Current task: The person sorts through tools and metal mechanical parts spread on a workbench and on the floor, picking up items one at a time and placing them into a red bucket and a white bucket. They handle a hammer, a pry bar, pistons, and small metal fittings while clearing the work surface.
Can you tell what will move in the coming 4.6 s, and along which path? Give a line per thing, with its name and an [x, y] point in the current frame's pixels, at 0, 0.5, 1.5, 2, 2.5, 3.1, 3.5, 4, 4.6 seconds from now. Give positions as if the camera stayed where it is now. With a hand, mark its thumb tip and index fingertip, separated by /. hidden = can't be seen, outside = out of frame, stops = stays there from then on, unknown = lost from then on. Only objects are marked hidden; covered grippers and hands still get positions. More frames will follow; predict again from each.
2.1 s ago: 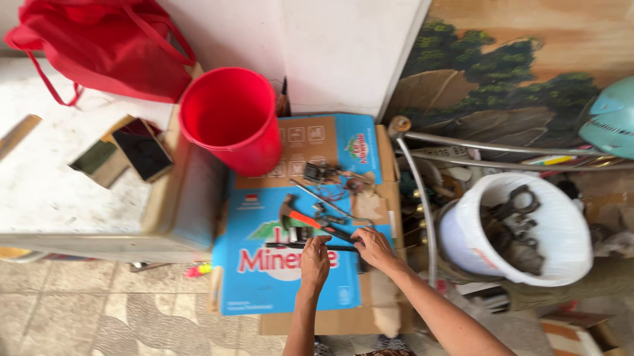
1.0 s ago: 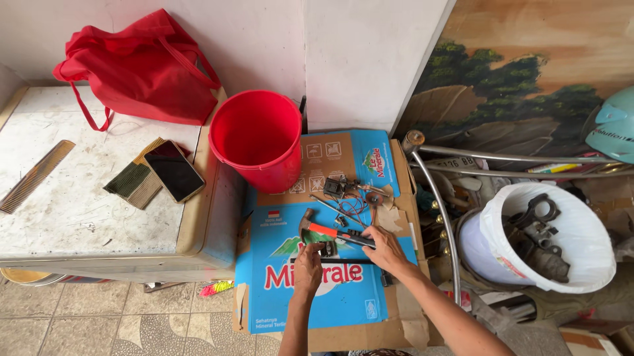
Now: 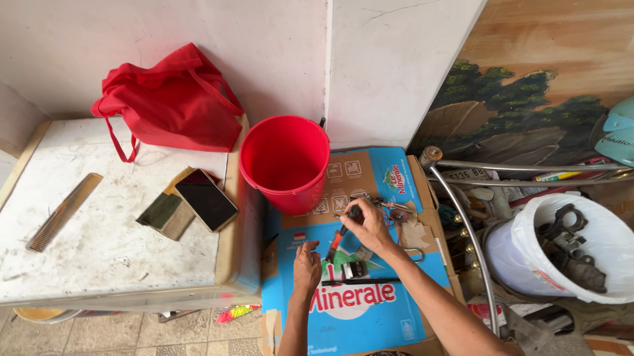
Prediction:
claw hammer with orange and black handle: [341, 233] [347, 196] [290, 146] [294, 176] [296, 185] stops
thin silver hooked pry bar: [408, 250] [408, 250] [408, 250] [408, 250] [408, 250] [408, 250] [408, 250] [383, 228] [382, 231]
left hand: [316, 254]/[316, 243] [303, 214]/[318, 219] [249, 168]/[237, 153] [283, 195]/[276, 174] [283, 203]/[281, 178] [307, 222]/[303, 225] [336, 242]/[340, 237] [347, 256]/[351, 249] [349, 258]/[352, 251]
right hand: [342, 217]/[350, 212] [376, 161]/[378, 164] [342, 112]/[337, 106] [302, 168]/[291, 163] [302, 197]/[295, 178] [361, 216]/[366, 216] [401, 249]/[398, 243] [410, 253]/[407, 248] [409, 254]/[403, 255]

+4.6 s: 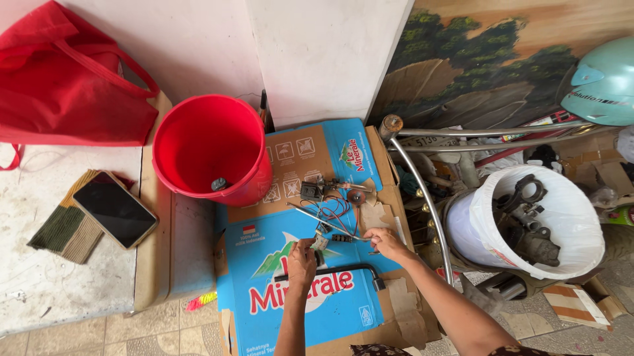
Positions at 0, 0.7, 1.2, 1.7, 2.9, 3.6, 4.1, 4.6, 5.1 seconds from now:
thin silver hooked pry bar: [335, 227] [357, 225] [374, 204] [184, 156] [234, 178] [230, 168] [317, 180] [447, 192] [505, 229]
left hand: [308, 249]/[312, 241] [340, 205]/[344, 207] [348, 177]/[352, 171] [205, 134]/[208, 130] [256, 179]/[252, 172] [245, 165]/[245, 156] [310, 162]/[314, 151] [443, 180]/[449, 173] [516, 224]/[519, 204]
right hand: [373, 237]/[367, 238] [383, 240]/[377, 239] [385, 216]/[380, 209] [315, 180]/[307, 175] [294, 191]/[288, 187] [305, 196]/[297, 192] [350, 193]/[348, 174] [415, 201]/[423, 181] [464, 221]/[465, 216]

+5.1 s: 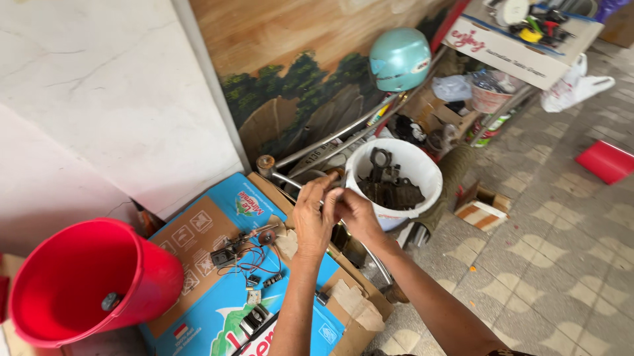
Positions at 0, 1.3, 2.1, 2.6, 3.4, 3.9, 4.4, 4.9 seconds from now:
thin silver hooked pry bar: [332, 198] [370, 173] [358, 175] stops
black L-shaped socket wrench: [263, 330] [263, 330] [263, 330] [263, 330] [263, 330] [266, 321] [255, 331] [42, 238]
left hand: [339, 190]/[333, 176] [352, 176]/[353, 166] [347, 187]/[340, 177] [312, 224]/[308, 213] [241, 326]/[241, 313] [196, 338]/[194, 328] [143, 330]/[145, 320] [75, 318]/[74, 307]
right hand: [334, 205]/[332, 201] [367, 166]/[369, 161] [374, 174]/[362, 169] [342, 189]/[339, 187] [304, 296]/[298, 287] [296, 304]/[289, 299] [288, 311]/[281, 314] [110, 237]/[109, 234]

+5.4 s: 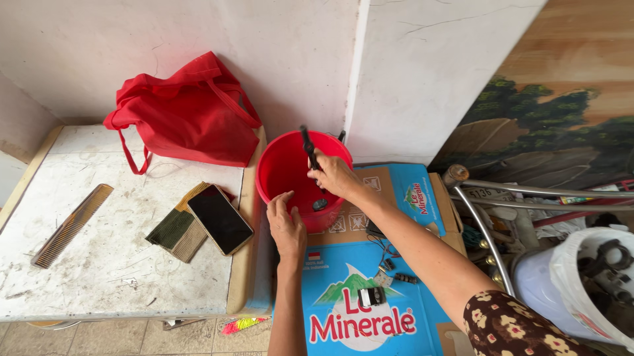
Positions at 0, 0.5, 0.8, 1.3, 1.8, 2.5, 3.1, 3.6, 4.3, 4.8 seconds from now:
claw hammer with orange and black handle: [320, 205] [320, 205] [320, 205] [320, 205] [320, 205] [356, 264] [349, 256] [357, 230] [320, 232] [320, 232]
black L-shaped socket wrench: [313, 158] [296, 186] [294, 199] [330, 266] stops
red plastic bucket: [303, 179] [303, 179] [303, 179] [305, 179] [324, 209] [329, 237] stops
left hand: [294, 209]/[291, 193] [293, 209]/[288, 196] [292, 208]/[286, 198] [297, 207]/[263, 203] [303, 241]/[285, 238] [310, 269]/[292, 250] [320, 254]/[314, 253] [302, 260]/[306, 231] [293, 255]/[294, 222] [302, 248]/[304, 227]
right hand: [310, 173]/[314, 167] [312, 200]/[302, 185] [312, 203]/[304, 198] [344, 175]/[349, 149] [368, 206]/[371, 179] [354, 268]/[349, 254] [350, 239]/[350, 233] [377, 191]/[369, 185] [307, 203]/[313, 209] [326, 226]/[332, 213]

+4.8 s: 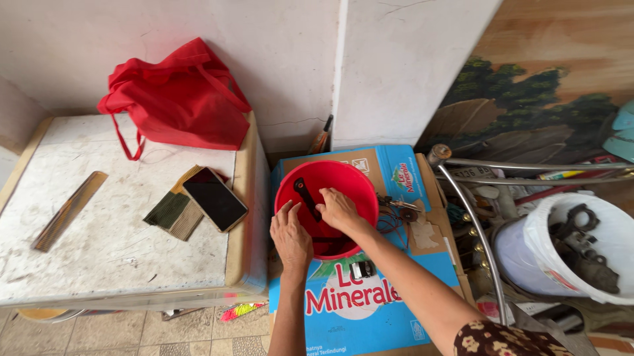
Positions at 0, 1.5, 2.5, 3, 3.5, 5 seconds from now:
black and silver metal block: [363, 269] [363, 269] [371, 264] [361, 195] hidden [337, 225]
left hand: [296, 223]/[297, 203] [288, 265]/[278, 260] [371, 252]/[374, 243] [311, 201]/[309, 186] [300, 209]/[298, 192] [305, 210]/[309, 199]
right hand: [318, 204]/[323, 192] [393, 273]/[391, 264] [365, 271]/[365, 256] [359, 208]/[368, 189] [325, 215]/[330, 202] [392, 224]/[388, 221]

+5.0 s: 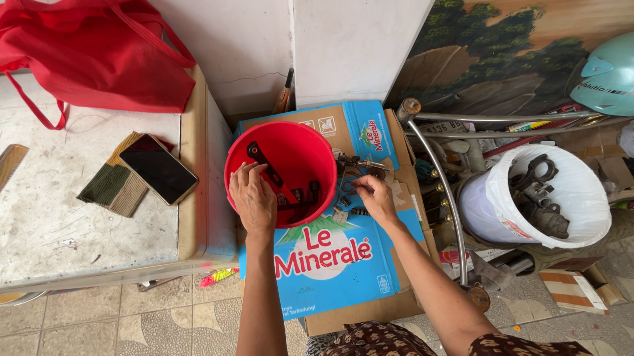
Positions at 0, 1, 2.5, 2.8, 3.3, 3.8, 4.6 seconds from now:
thin silver hooked pry bar: hidden hidden [487, 170] [482, 165] [512, 166] [530, 173] [487, 193]
left hand: [260, 179]/[263, 167] [268, 184]/[269, 175] [458, 181]/[468, 170] [455, 181]/[464, 170] [453, 182]/[461, 173] [451, 185]/[460, 175] [467, 189]/[479, 179]
right hand: [358, 187]/[354, 184] [342, 220]/[342, 217] [504, 182]/[506, 168] [493, 170]/[497, 161] [524, 173]/[520, 165] [556, 172]/[548, 170] [504, 208]/[498, 205]

